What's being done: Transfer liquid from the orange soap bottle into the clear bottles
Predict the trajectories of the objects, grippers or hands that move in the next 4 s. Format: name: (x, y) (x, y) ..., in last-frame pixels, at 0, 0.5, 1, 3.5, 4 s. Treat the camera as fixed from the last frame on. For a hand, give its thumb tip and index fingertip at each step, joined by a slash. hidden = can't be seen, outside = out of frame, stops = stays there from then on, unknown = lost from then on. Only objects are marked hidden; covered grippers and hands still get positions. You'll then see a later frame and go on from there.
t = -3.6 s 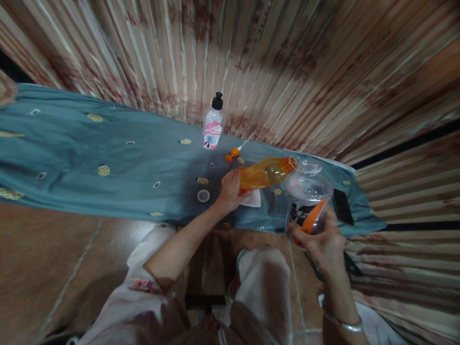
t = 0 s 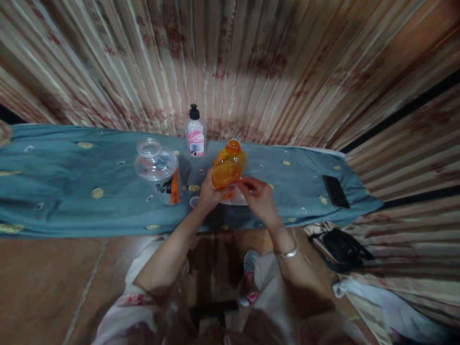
orange soap bottle: (229, 167) (210, 166) (209, 167) (228, 169) (222, 164)
left hand: (236, 183)/(222, 169) (223, 182)/(205, 166) (219, 184)/(203, 168) (232, 189)/(219, 169) (228, 184)/(212, 166)

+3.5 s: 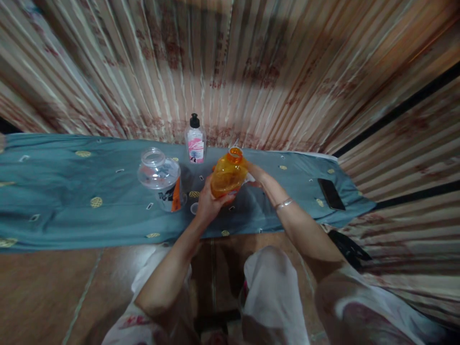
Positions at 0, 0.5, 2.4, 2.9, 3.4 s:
orange soap bottle: (229, 174) (222, 170) (220, 181) stops
orange pump dispenser with tube: hidden hidden hidden (301, 113) (399, 89)
white tissue: hidden (233, 201) (244, 197) stops

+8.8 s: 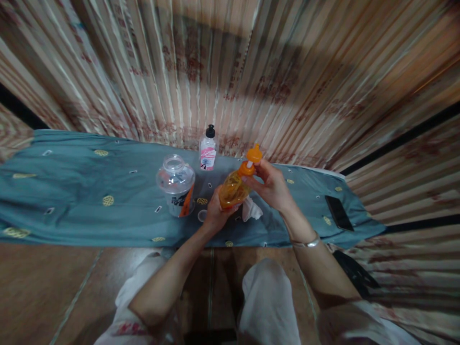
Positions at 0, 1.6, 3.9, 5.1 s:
right hand: (239, 178)/(243, 169) (236, 179)/(243, 168) (237, 176)/(244, 166) (230, 182)/(239, 173)

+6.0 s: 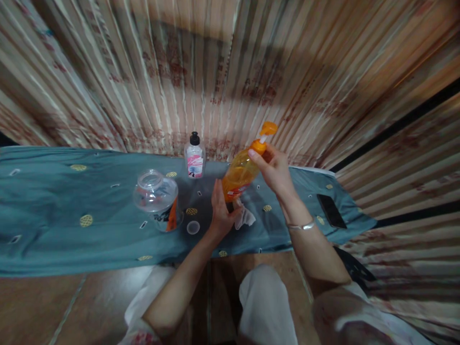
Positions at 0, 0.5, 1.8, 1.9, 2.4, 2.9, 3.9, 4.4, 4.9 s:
orange soap bottle: (241, 173) (259, 166) stops
orange pump dispenser with tube: (261, 150) (277, 138) (278, 139) (276, 139) stops
white tissue: (245, 217) (245, 217) (245, 217) (245, 217) (245, 217) (245, 217) (243, 207) (222, 216) (224, 216)

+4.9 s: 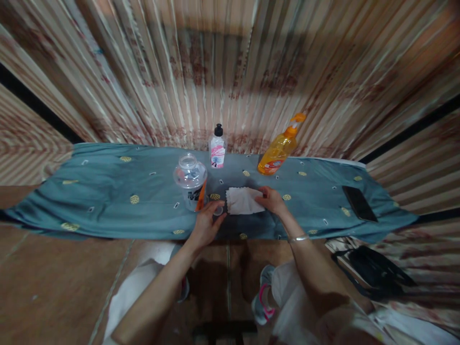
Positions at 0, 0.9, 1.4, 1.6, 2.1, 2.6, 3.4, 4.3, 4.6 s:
small clear bottle with pink label and black cap: (217, 150) (217, 150) (218, 151) (227, 150) (250, 212) (258, 225) (256, 232) stops
left hand: (224, 212)/(226, 205) (231, 206)/(235, 203) (231, 206)/(233, 195) (232, 204)/(224, 184) (255, 228)/(235, 192) (263, 244)/(254, 216) stops

